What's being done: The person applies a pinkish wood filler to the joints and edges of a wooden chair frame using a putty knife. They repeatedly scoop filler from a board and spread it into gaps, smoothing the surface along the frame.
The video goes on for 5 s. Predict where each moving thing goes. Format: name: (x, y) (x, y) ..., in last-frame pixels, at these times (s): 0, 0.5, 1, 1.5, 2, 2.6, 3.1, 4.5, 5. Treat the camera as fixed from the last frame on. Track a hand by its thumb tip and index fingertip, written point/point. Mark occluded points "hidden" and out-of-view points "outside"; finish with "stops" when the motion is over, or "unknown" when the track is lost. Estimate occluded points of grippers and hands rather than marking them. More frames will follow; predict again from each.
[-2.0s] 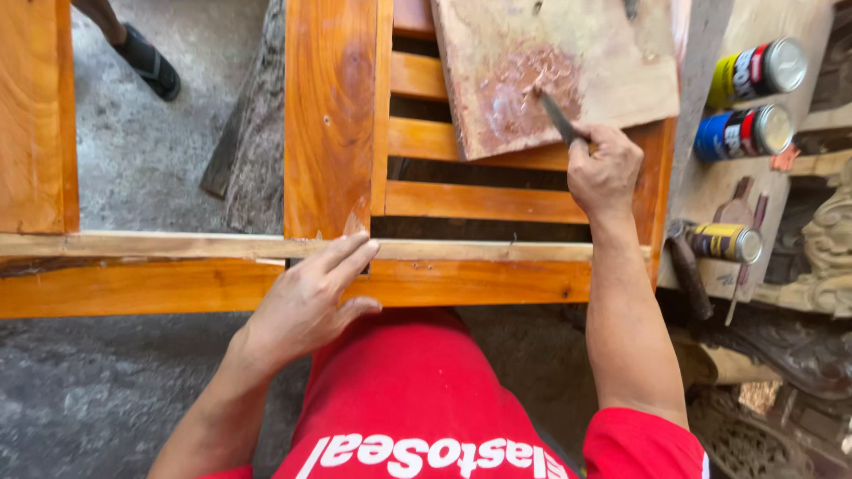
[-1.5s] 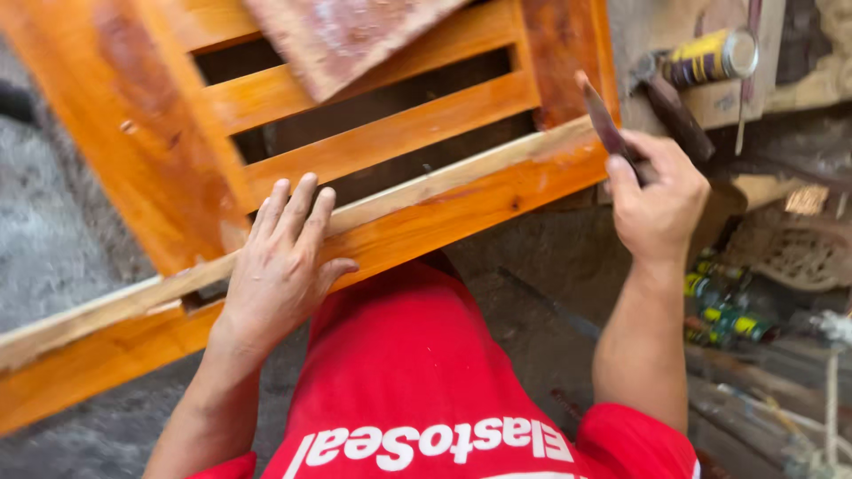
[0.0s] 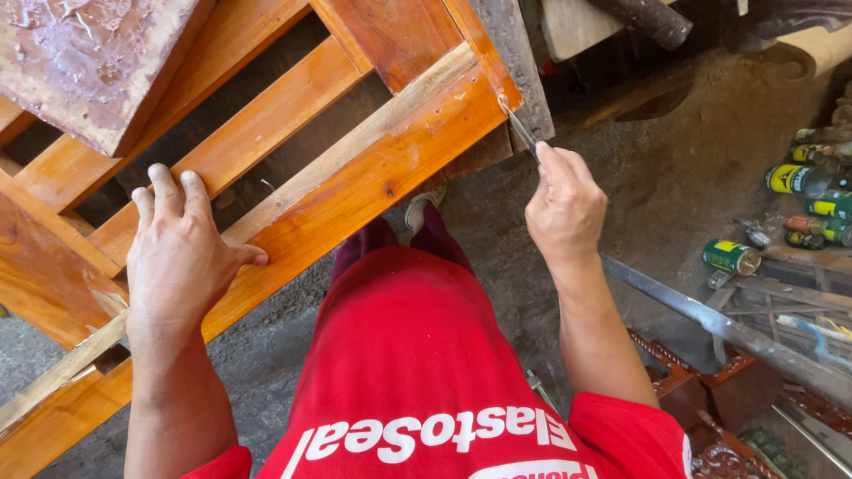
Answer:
putty knife with dark handle: (526, 136) (540, 136) (532, 133) (530, 138) (536, 152) (532, 137) (551, 123) (560, 108) (515, 146)
right hand: (545, 167)/(540, 145) (564, 168)/(559, 148) (544, 176)/(542, 149) (553, 171)/(547, 150) (556, 181)/(553, 160) (560, 170)/(554, 144) (580, 146)/(566, 125) (594, 108)/(575, 98) (544, 155)/(528, 141)

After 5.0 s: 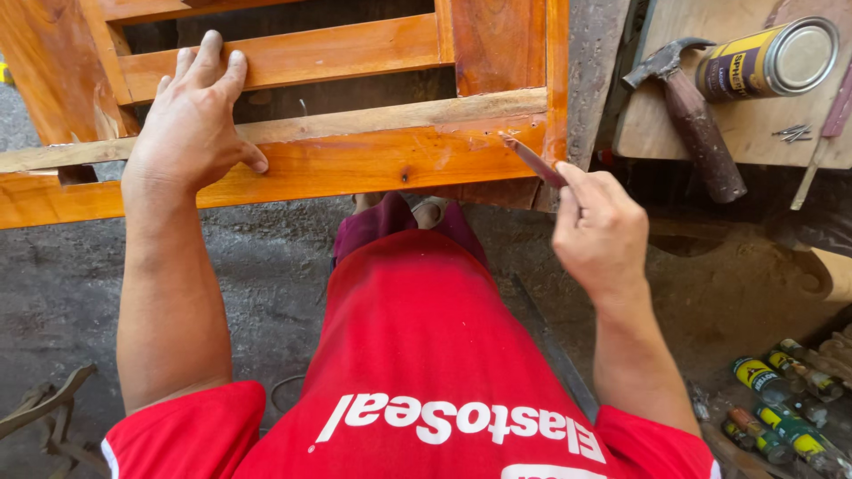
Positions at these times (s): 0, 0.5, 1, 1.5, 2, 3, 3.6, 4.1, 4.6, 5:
putty knife with dark handle: (541, 166) (516, 153) (360, 171) (483, 157) (419, 175) (504, 136) (501, 139) (463, 137) (468, 147) (481, 148)
left hand: (261, 172)/(240, 51) (246, 178)/(211, 62) (222, 188)/(182, 78) (224, 196)/(187, 82) (228, 194)/(194, 76) (238, 198)/(203, 87) stops
right hand: (561, 187)/(554, 167) (522, 191)/(525, 164) (394, 200)/(398, 172) (474, 196)/(485, 166) (435, 211)/(436, 182) (508, 180)/(513, 156) (499, 180)/(506, 154) (461, 182)/(468, 156) (475, 182)/(478, 157) (489, 182)/(490, 156)

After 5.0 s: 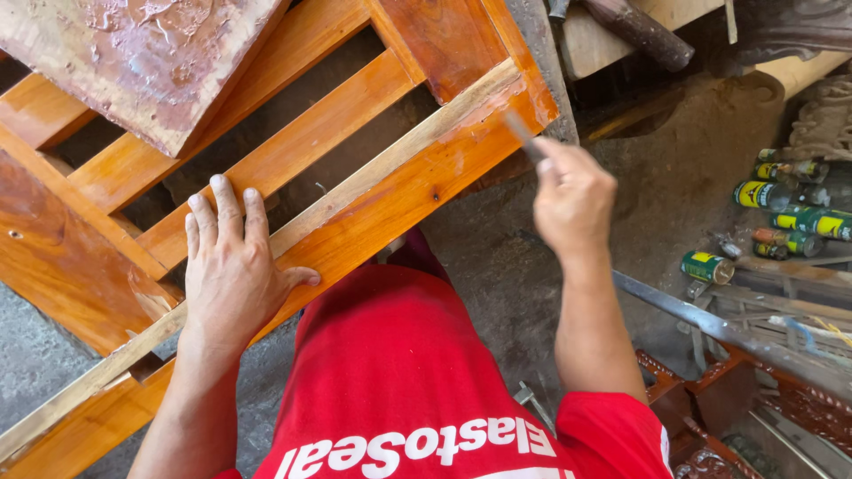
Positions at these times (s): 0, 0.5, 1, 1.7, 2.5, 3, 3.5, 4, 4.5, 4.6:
putty knife with dark handle: (524, 136) (533, 135) (555, 130) (553, 122) (524, 133) (520, 153) (517, 143) (505, 143) (505, 166) (507, 158)
right hand: (544, 163)/(537, 139) (560, 154)/(553, 133) (576, 151)/(573, 128) (565, 155)/(564, 133) (542, 168)/(536, 148) (542, 179)/(536, 160) (533, 179)/(531, 156) (525, 179)/(521, 157) (535, 186)/(528, 167) (532, 183)/(522, 167)

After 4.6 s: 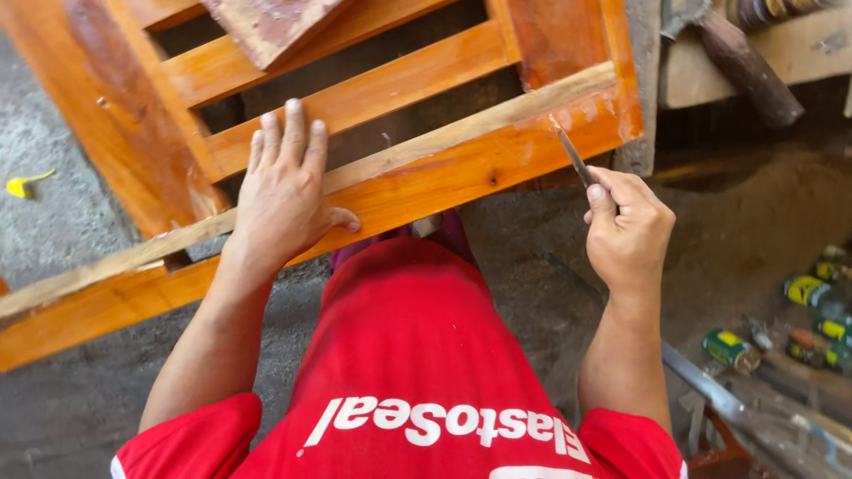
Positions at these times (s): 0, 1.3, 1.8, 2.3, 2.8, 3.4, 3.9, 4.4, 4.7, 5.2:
putty knife with dark handle: (575, 158) outside (469, 62) (417, 67) (377, 74) (372, 43) (423, 66) (358, 61) outside (408, 27)
wooden mixing board with pink filler: (273, 23) (273, 23) outside outside outside outside outside outside outside outside
left hand: (356, 227)/(316, 121) (260, 90)/(202, 27) outside (233, 28)/(266, 8) (205, 30)/(250, 2) (140, 12)/outside outside (174, 25)/outside (185, 33)/(233, 19) outside
right hand: (594, 188)/(588, 170) (426, 27)/(425, 3) (471, 114)/(468, 92) (433, 114)/(428, 70) (387, 135)/(386, 82) (389, 88)/(375, 70) (446, 88)/(440, 40) (395, 83)/(384, 52) outside (433, 65)/(429, 25)

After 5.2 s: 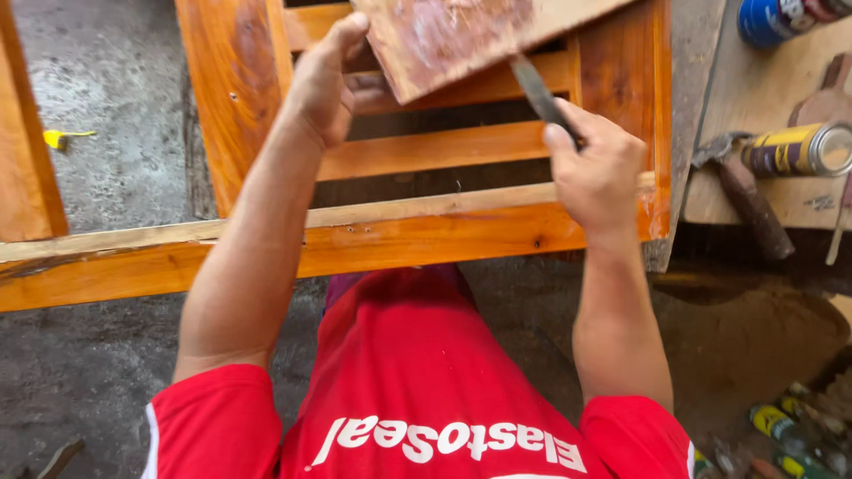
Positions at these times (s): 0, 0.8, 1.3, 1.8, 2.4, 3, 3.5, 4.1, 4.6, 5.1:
putty knife with dark handle: (541, 98) (568, 257) (551, 245) (514, 254) (494, 247) (500, 243) (566, 246) (498, 256) (504, 254) (549, 242)
wooden mixing board with pink filler: (473, 29) (398, 97) stops
left hand: (366, 23)/(383, 26) (365, 196)/(355, 93) (367, 197)/(355, 97) (363, 196)/(349, 95) (359, 192)/(344, 96) (360, 187)/(348, 91) (363, 191)/(348, 93) (367, 190)/(352, 93) (365, 190)/(351, 94) (358, 190)/(345, 91)
right hand: (552, 131)/(558, 102) (569, 288)/(578, 263) (548, 282)/(559, 262) (516, 291)/(522, 268) (496, 292)/(500, 262) (529, 279)/(529, 253) (566, 277)/(572, 249) (526, 285)/(528, 256) (536, 269)/(537, 245) (574, 266)/(576, 241)

